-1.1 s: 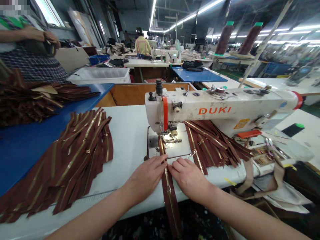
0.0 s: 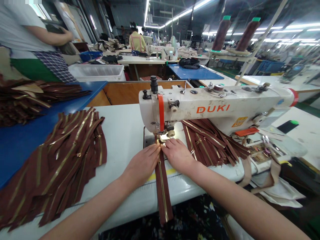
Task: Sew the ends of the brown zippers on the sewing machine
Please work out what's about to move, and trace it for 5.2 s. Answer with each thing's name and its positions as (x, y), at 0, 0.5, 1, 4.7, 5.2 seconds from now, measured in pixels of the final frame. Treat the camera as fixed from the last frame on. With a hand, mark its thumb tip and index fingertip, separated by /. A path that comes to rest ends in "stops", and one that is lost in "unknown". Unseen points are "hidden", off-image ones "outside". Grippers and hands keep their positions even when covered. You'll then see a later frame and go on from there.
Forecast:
brown zipper with gold teeth: (161, 170) (161, 164) (153, 178) hidden (133, 161)
left hand: (158, 157)/(162, 149) (156, 156)/(162, 149) (155, 168)/(157, 159) unknown

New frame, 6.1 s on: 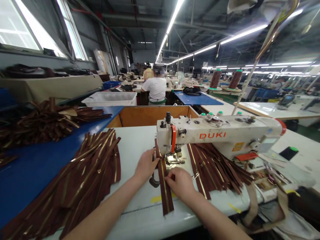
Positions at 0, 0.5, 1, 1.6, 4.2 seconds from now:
brown zipper with gold teeth: (163, 173) (162, 170) (160, 166) (165, 174) (167, 168)
left hand: (160, 157)/(158, 151) (157, 179)/(164, 171) (157, 178)/(164, 170) (163, 179)/(168, 169) (169, 171)/(170, 166)
right hand: (168, 178)/(169, 182) (169, 178)/(167, 181) (168, 177)/(166, 179) (170, 177)/(164, 176) (166, 156)/(165, 155)

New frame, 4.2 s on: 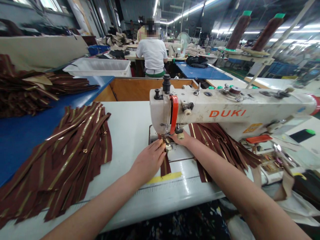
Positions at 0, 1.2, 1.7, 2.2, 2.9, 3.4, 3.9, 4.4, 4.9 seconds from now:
left hand: (166, 152)/(168, 146) (166, 155)/(168, 147) (165, 154)/(167, 147) (165, 154)/(168, 148) (161, 167)/(166, 154) (165, 181)/(167, 169) unknown
right hand: (164, 135)/(162, 134) (166, 135)/(164, 137) (174, 145)/(170, 147) (169, 157)/(164, 157) (173, 162)/(164, 162) (176, 173)/(166, 171) (175, 173)/(166, 172) (176, 176)/(168, 174) (174, 177)/(167, 176)

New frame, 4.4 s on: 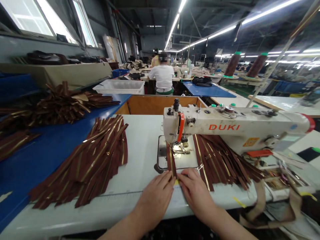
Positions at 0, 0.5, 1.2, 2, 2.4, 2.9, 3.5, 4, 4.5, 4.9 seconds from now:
brown zipper with gold teeth: (170, 153) (170, 151) (171, 152) (171, 152) (171, 152) (170, 152) (171, 149) (170, 146) (170, 148) (169, 145)
left hand: (171, 188)/(176, 178) (169, 190)/(175, 180) (168, 184)/(176, 178) (167, 184)/(175, 180) (168, 184)/(175, 179) (169, 185)/(175, 180) (170, 177)/(174, 172) (171, 163)/(174, 160) (169, 167)/(171, 160) (168, 160)/(171, 155)
right hand: (181, 181)/(174, 179) (179, 182)/(173, 180) (180, 186)/(175, 182) (179, 165)/(175, 164) (175, 163)/(174, 164) (174, 167)/(175, 169) (175, 161)/(176, 163) (174, 156)/(175, 158) (176, 161)/(175, 163) (175, 157)/(174, 158)

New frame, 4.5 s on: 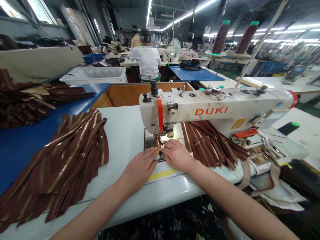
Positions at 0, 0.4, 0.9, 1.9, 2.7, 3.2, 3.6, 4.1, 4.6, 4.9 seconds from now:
brown zipper with gold teeth: (157, 140) (156, 137) (156, 137) (144, 145) (136, 175) (115, 176) (97, 185) (102, 182) stops
left hand: (157, 161)/(159, 152) (156, 154)/(159, 147) (155, 146)/(158, 143) (143, 162)/(154, 157) (157, 176)/(154, 180) (106, 171)/(98, 182) (143, 171)/(150, 164) (150, 162)/(152, 165) (150, 160)/(153, 163) (150, 160)/(153, 163)
right hand: (164, 153)/(164, 155) (163, 149)/(162, 150) (163, 149)/(163, 152) (158, 166)/(156, 168) (174, 162)/(174, 164) (153, 164)/(153, 168) (150, 163)/(152, 165) (164, 154)/(157, 152) (160, 155)/(158, 158) (160, 155)/(159, 158)

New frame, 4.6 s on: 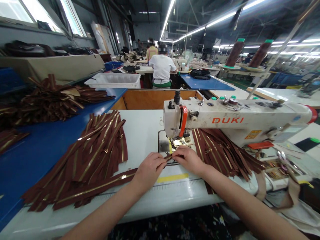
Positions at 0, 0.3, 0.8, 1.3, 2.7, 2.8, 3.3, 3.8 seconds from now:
brown zipper with gold teeth: (124, 177) (124, 177) (124, 178) (123, 180) (166, 189) (167, 188) (174, 191) (173, 192)
left hand: (166, 161)/(167, 164) (165, 162)/(167, 164) (163, 162)/(168, 163) (162, 165)/(169, 162) (166, 169)/(173, 166) (167, 167)/(173, 164) (172, 160)/(174, 157) (173, 164)/(176, 158)
right hand: (174, 157)/(172, 160) (174, 157)/(173, 160) (174, 157)/(173, 160) (174, 156)/(173, 158) (173, 152)/(172, 154) (175, 150)/(173, 152) (176, 162)/(175, 163) (176, 164)/(176, 166)

